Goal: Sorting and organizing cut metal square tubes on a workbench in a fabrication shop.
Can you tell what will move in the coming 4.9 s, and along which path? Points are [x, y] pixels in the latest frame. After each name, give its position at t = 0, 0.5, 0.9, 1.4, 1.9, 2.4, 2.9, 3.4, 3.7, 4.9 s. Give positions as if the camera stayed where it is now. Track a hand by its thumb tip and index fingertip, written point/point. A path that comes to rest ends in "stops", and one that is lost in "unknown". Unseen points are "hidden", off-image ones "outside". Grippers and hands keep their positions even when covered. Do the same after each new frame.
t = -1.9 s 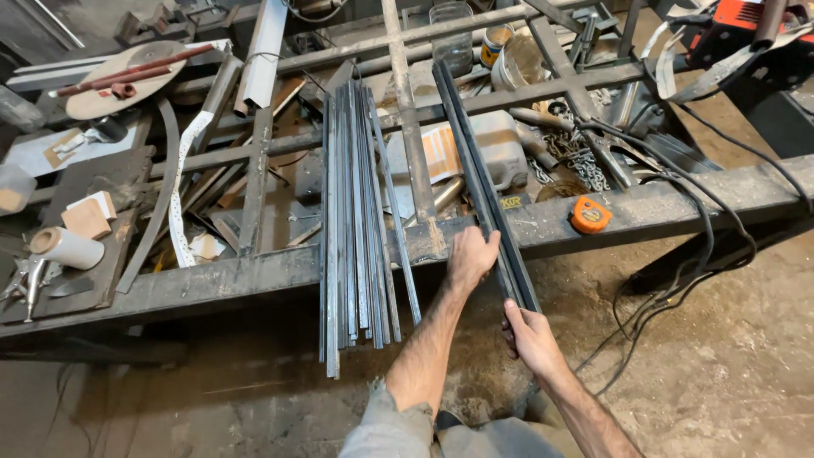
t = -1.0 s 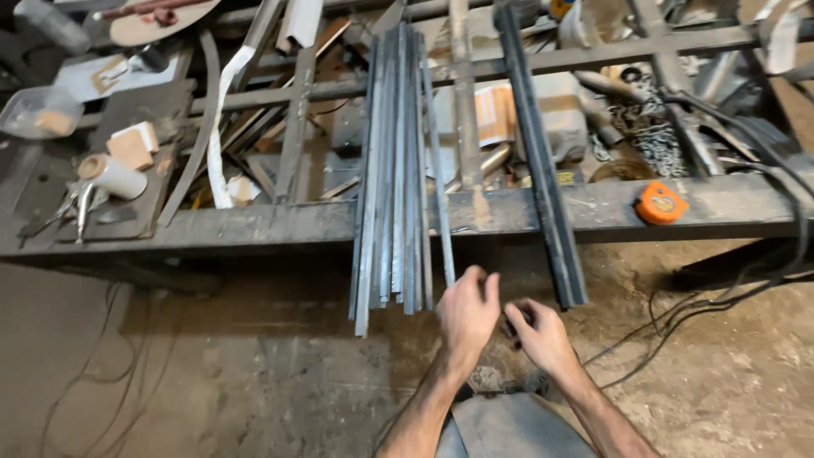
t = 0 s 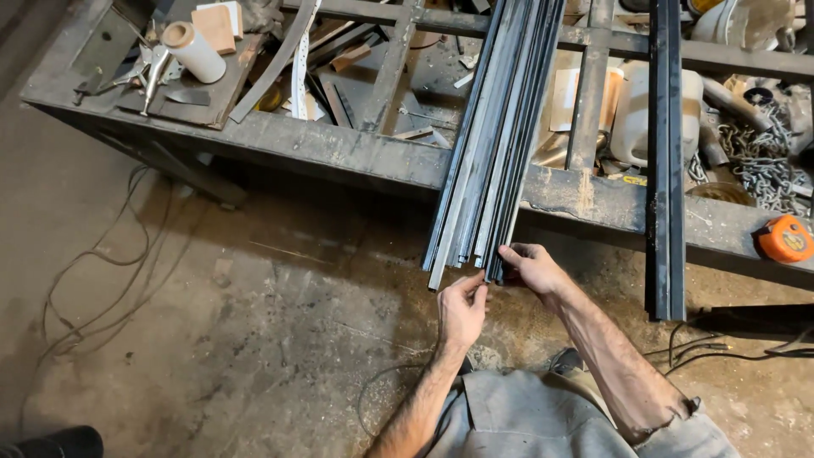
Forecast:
dark steel bar bundle: [524, 134] [542, 126] [581, 173] [605, 186] [635, 172] [641, 183] [647, 167] [635, 157] stops
dark steel bar bundle: hidden hidden hidden hidden hidden hidden hidden [562, 109] [536, 118] [558, 142]
left hand: [484, 284]/[483, 269] [513, 285]/[515, 276] [581, 233]/[569, 231] [622, 222]/[587, 211] [643, 189]/[614, 189] [655, 174]/[630, 175] [646, 168]/[637, 159] [488, 238]/[482, 224] [403, 280]/[398, 268] [505, 241]/[509, 246]
right hand: [502, 247]/[494, 257] [521, 245]/[515, 256] [581, 298]/[572, 318] [599, 329]/[596, 346] [621, 296]/[611, 311] [620, 341]/[594, 333] [642, 333]/[613, 322] [521, 251]/[504, 257] [484, 236]/[475, 243] [538, 274]/[547, 278]

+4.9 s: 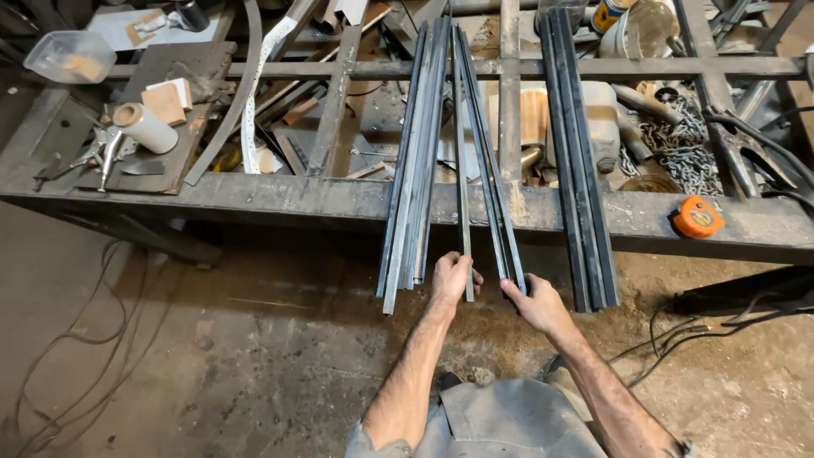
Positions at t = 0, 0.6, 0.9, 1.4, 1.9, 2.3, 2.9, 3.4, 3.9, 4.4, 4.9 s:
dark steel bar bundle: [486, 159] [489, 166] [491, 178] [489, 174] [491, 172] [487, 173] [512, 185] [515, 206] [520, 203] [531, 208] [533, 205]
thin steel strip: [462, 165] [465, 168] [477, 177] [480, 174] [480, 173] [480, 174] [478, 153] stops
left hand: [467, 256]/[473, 261] [475, 243]/[486, 262] [485, 254]/[497, 269] [499, 256]/[509, 274] [496, 257]/[513, 274] [503, 260]/[514, 274] [505, 247]/[482, 241] [544, 232]/[514, 230] [542, 237]/[530, 241] [555, 255]/[531, 246] [555, 248]/[551, 258]
right hand: [503, 281]/[514, 284] [514, 283]/[509, 290] [508, 295]/[498, 299] [515, 293]/[521, 296] [521, 291]/[520, 309] [519, 296]/[534, 310] [549, 305]/[539, 328] [573, 326]/[543, 344] [609, 332]/[566, 322] [631, 330]/[578, 316] [568, 329]/[567, 346]

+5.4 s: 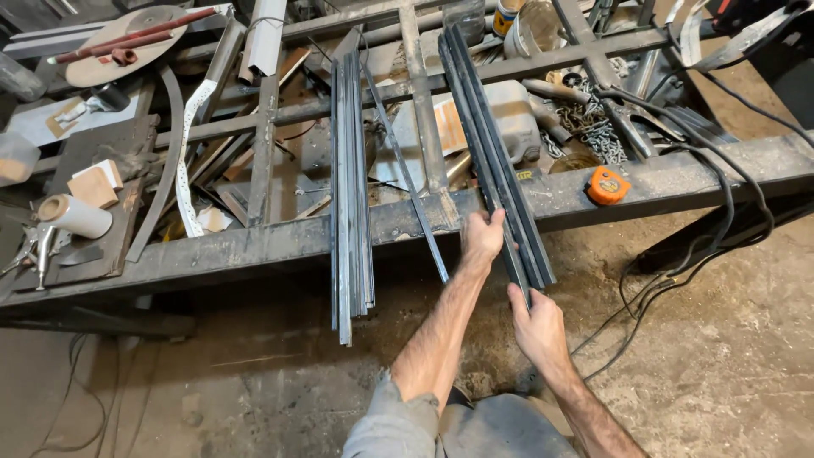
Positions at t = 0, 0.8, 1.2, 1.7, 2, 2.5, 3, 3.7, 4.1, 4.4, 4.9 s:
dark steel bar bundle: [483, 178] [479, 157] [481, 156] [483, 156] [483, 156] [483, 156] [483, 156] hidden hidden hidden hidden
thin steel strip: [403, 169] [403, 169] [403, 169] [409, 171] [388, 181] [395, 185] [409, 185] hidden hidden hidden hidden
dark steel bar bundle: hidden hidden hidden hidden [348, 175] [357, 181] [365, 178] [391, 175] [390, 178] [398, 179] [395, 183]
narrow steel bar: hidden hidden hidden hidden hidden hidden hidden [351, 173] [355, 190] stops
left hand: [501, 209]/[501, 224] [495, 181]/[489, 189] [497, 178]/[485, 189] [334, 280]/[324, 282] [337, 278]/[332, 282] [326, 282]/[329, 287] [380, 259]/[373, 262] [369, 266]/[365, 271] [444, 263]/[444, 264] [444, 269]/[445, 267] [444, 272]/[447, 271]
right hand: [512, 287]/[517, 309] [509, 265]/[525, 237] [519, 276]/[520, 237] [421, 273]/[437, 267] [381, 273]/[385, 277] [380, 272]/[382, 276] [404, 274]/[409, 276] [440, 257]/[439, 265] [447, 257]/[459, 252] [453, 259]/[461, 260] [452, 256]/[455, 263]

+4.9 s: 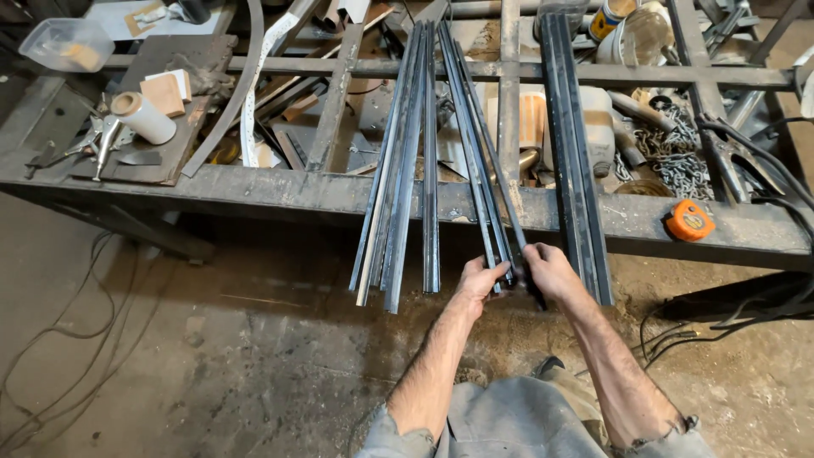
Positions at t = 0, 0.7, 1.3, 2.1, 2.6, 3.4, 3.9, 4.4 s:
right hand: [522, 248]/[519, 256] [506, 244]/[517, 246] [512, 244]/[517, 244] [529, 232]/[530, 244] [502, 243]/[504, 268] [501, 249]/[506, 267] [493, 242]/[516, 256] [483, 235]/[512, 248]

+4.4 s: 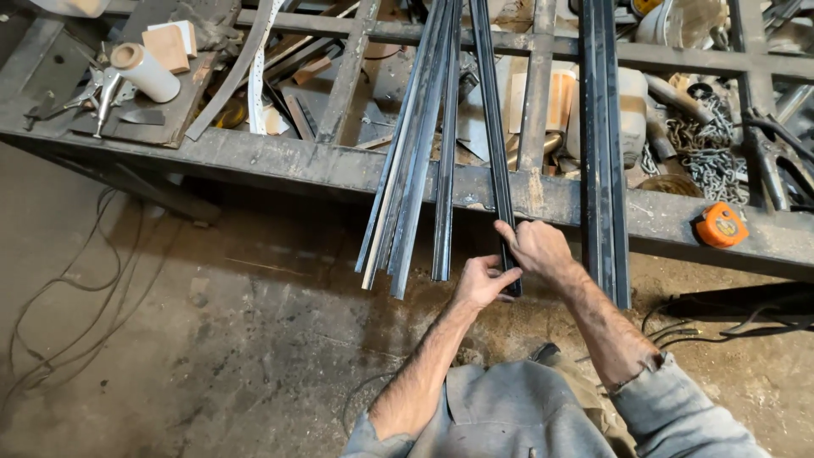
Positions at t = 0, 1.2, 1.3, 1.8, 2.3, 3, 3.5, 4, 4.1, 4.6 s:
dark steel bar bundle: [495, 137] [496, 122] [497, 124] [501, 137] [505, 140] [504, 154] [506, 155] [512, 170] [518, 186] [532, 225]
narrow steel bar: [448, 137] [448, 137] [448, 137] [454, 138] [449, 136] [485, 157] [492, 155] hidden hidden hidden
left hand: [516, 269]/[514, 265] [509, 266]/[502, 269] [488, 261]/[483, 267] [448, 261]/[434, 259] [443, 260]/[429, 259] [516, 299]/[495, 285] [526, 333]/[499, 286] [515, 296]/[513, 277] [524, 255]/[509, 246] [554, 231]/[554, 263]
right hand: [499, 229]/[528, 244] [498, 210]/[493, 230] [499, 209]/[497, 233] [503, 213]/[503, 237] [516, 223]/[519, 245] [516, 238]/[508, 256] [511, 243]/[511, 255] [515, 269]/[521, 276] [519, 285]/[524, 290] [537, 341]/[544, 348]

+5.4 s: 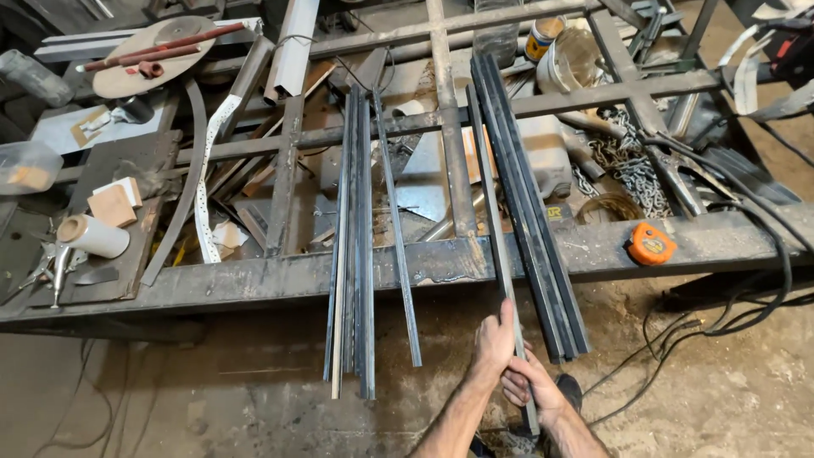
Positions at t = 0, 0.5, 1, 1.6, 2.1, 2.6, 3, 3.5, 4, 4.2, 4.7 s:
dark steel bar bundle: [500, 252] [508, 225] [493, 206] stops
blue-gray steel bar bundle: hidden hidden hidden [375, 217] [382, 229] [395, 231] [392, 233] [388, 239] [394, 245] [398, 247] [402, 239]
left hand: [506, 296]/[510, 329] [521, 278]/[510, 297] [445, 359]/[443, 356] [319, 355]/[308, 356] [354, 371]/[357, 372] [412, 313]/[415, 311] [412, 313]/[418, 314] [406, 310]/[425, 318] [417, 317]/[427, 320] [415, 325]/[429, 325] [432, 353]/[415, 341]
right hand: [511, 358]/[508, 354] [532, 373]/[535, 392] [483, 353]/[485, 373] [382, 322]/[394, 317] [394, 326]/[398, 331] [436, 336]/[441, 335] [429, 339]/[438, 340] [424, 345]/[433, 346] [426, 332]/[439, 322] [409, 293]/[426, 289] [410, 291]/[414, 312]

